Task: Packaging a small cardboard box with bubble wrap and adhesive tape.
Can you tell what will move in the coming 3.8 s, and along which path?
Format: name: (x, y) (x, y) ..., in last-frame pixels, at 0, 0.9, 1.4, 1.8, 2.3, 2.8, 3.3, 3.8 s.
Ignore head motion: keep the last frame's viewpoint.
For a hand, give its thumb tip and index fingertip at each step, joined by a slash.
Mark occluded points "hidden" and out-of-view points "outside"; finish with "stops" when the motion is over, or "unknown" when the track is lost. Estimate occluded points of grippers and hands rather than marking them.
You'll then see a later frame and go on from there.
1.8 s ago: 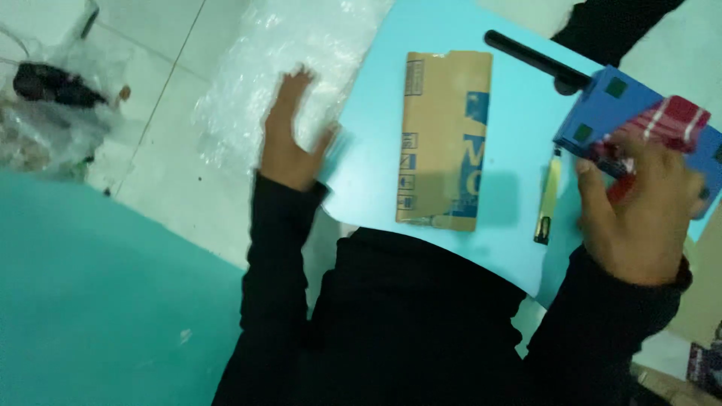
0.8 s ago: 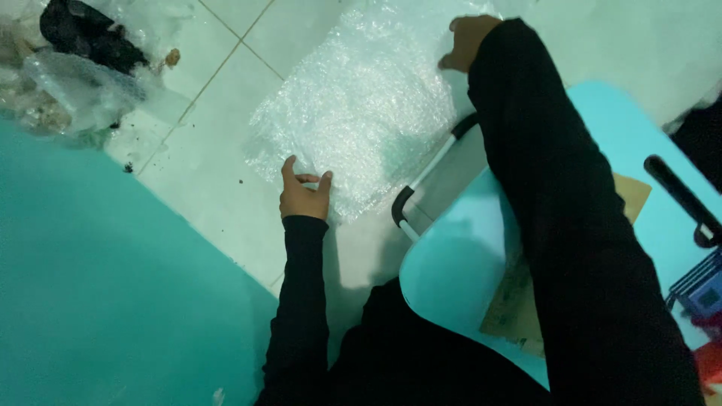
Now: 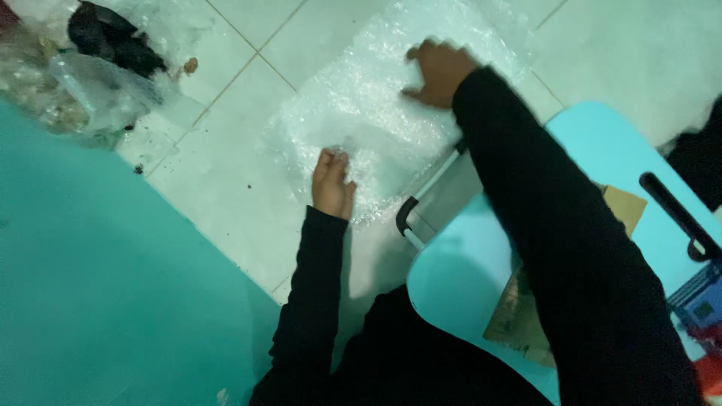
clear bubble wrap sheet: (389, 101) (379, 105) (386, 105) (391, 103) (389, 106) (390, 98) (387, 97) (400, 89)
left hand: (346, 158)/(343, 158) (293, 143)/(308, 130) (301, 140)/(321, 126) (310, 139)/(311, 116) (332, 144)/(305, 119) (323, 158)/(300, 134) (326, 161)/(312, 139) (322, 166)/(297, 126)
right hand: (407, 98)/(414, 56) (340, 152)/(344, 136) (341, 184)/(357, 141) (331, 160)/(354, 133) (347, 140)/(359, 133) (348, 129)/(361, 126) (356, 107)/(369, 108) (386, 66)/(395, 70)

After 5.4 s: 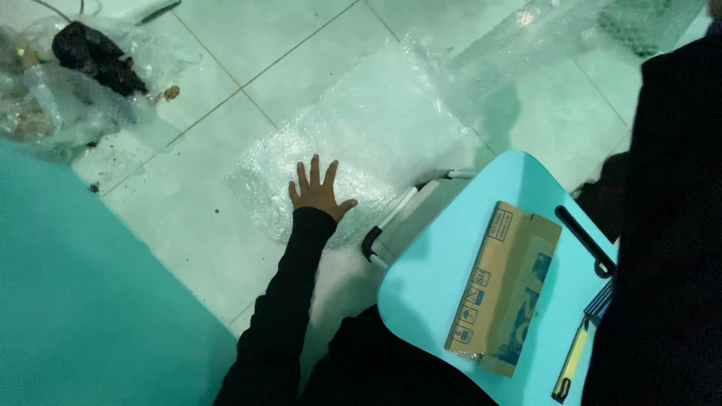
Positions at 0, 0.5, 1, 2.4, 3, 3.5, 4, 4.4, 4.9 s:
clear bubble wrap sheet: hidden hidden (596, 277) (616, 391) (589, 370) (442, 238) (413, 232) (418, 230) (437, 246)
left hand: (354, 203)/(332, 161) (353, 195)/(333, 157) (482, 237)/(491, 231) outside/(587, 374) (507, 346)/(518, 323) (453, 188)/(451, 170) (417, 184)/(412, 149) (402, 175)/(387, 141) (462, 291)/(483, 253)

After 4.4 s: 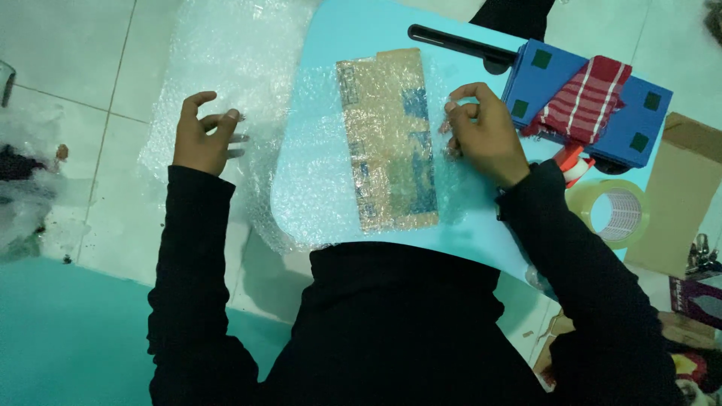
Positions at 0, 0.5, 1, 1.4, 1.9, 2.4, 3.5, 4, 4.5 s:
clear bubble wrap sheet: (350, 156) (363, 157) (363, 147) (363, 147) (363, 147) (363, 147) (363, 147) (363, 147) (370, 153)
left hand: (237, 115)/(213, 96) (331, 178)/(313, 133) (401, 216)/(391, 144) (398, 219)/(390, 146) (396, 221)/(391, 145) (395, 221)/(389, 144) (382, 242)/(391, 176) (437, 118)/(430, 49) (443, 119)/(438, 55)
right hand: (447, 108)/(454, 99) (446, 154)/(459, 118) (412, 203)/(403, 177) (413, 205)/(409, 189) (413, 206)/(410, 193) (405, 200)/(403, 188) (493, 314)/(474, 296) (498, 245)/(487, 223) (456, 66)/(455, 56)

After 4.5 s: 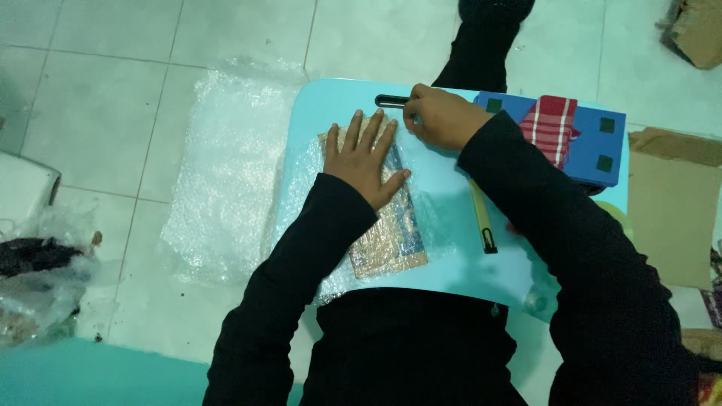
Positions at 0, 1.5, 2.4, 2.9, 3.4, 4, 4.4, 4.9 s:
clear bubble wrap sheet: (359, 209) (361, 205) (358, 206) (359, 212) (359, 222) stops
left hand: (405, 172)/(392, 121) (404, 174)/(389, 120) (401, 174)/(384, 115) (393, 158)/(394, 120) (397, 149)/(392, 133) (401, 162)/(393, 155) (402, 166)/(405, 144) (400, 159)/(398, 153)
right hand: (412, 127)/(411, 119) (420, 120)/(421, 117) (416, 128)/(415, 124) (420, 145)/(409, 145) (422, 159)/(409, 154) (426, 150)/(413, 152) (424, 154)/(415, 158) (413, 152)/(406, 141)

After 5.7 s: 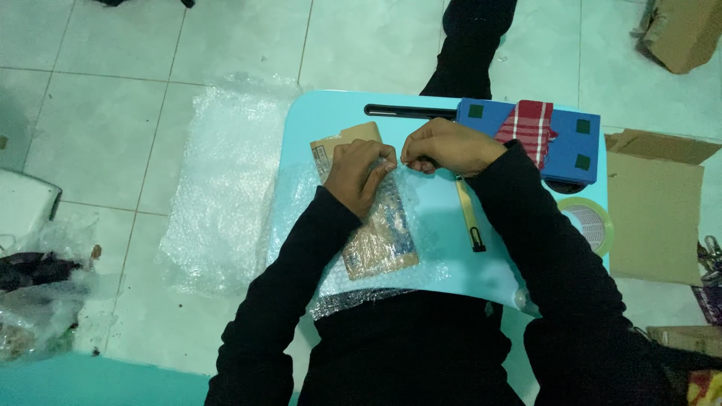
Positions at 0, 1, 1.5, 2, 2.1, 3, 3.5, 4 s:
small brown cardboard box: (365, 201) (365, 201) (365, 201) (365, 201) (365, 201) (356, 196) (339, 216) (318, 210)
clear bubble wrap sheet: (354, 237) (354, 239) (353, 232) (356, 219) (354, 206) (391, 128) (405, 158) (393, 184)
left hand: (391, 166)/(392, 161) (380, 164)/(380, 161) (395, 181)/(395, 156) (384, 158)/(379, 145) (380, 145)/(374, 129) (407, 250)/(411, 210) (372, 303)/(369, 266) (331, 279)/(298, 207)
right hand: (405, 153)/(407, 169) (419, 130)/(413, 136) (443, 137)/(458, 159) (438, 147)/(440, 153) (448, 144)/(440, 146) (454, 105)/(491, 60) (489, 158)/(517, 129) (453, 214)/(492, 188)

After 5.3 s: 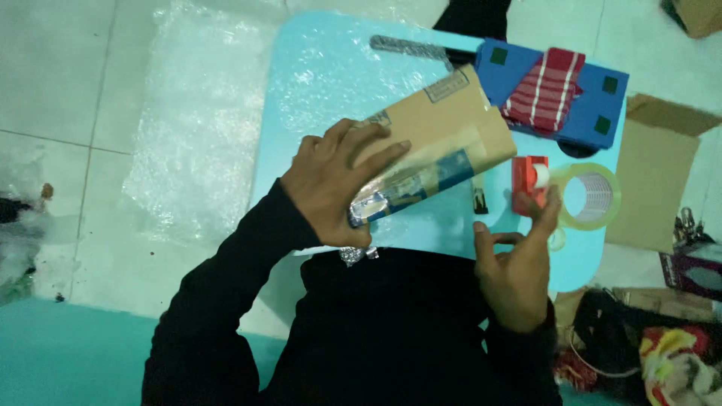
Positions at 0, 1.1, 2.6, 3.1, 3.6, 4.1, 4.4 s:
small brown cardboard box: (415, 150) (386, 159) (386, 172) (381, 167) (381, 159) (375, 160) (375, 160)
yellow utility knife: (478, 183) (479, 155) (477, 157) (479, 159) (486, 155) (478, 158) (478, 158)
left hand: (363, 235)/(396, 141) (334, 230)/(369, 163) (347, 243)/(379, 183) (339, 231)/(373, 178) (331, 213)/(329, 159) (350, 247)/(350, 238) (344, 232)/(344, 223)
right hand: (478, 225)/(559, 186) (466, 200)/(524, 162) (475, 188)/(508, 158) (475, 191)/(509, 161) (496, 197)/(534, 171) (460, 224)/(486, 217) (385, 237)/(394, 210)

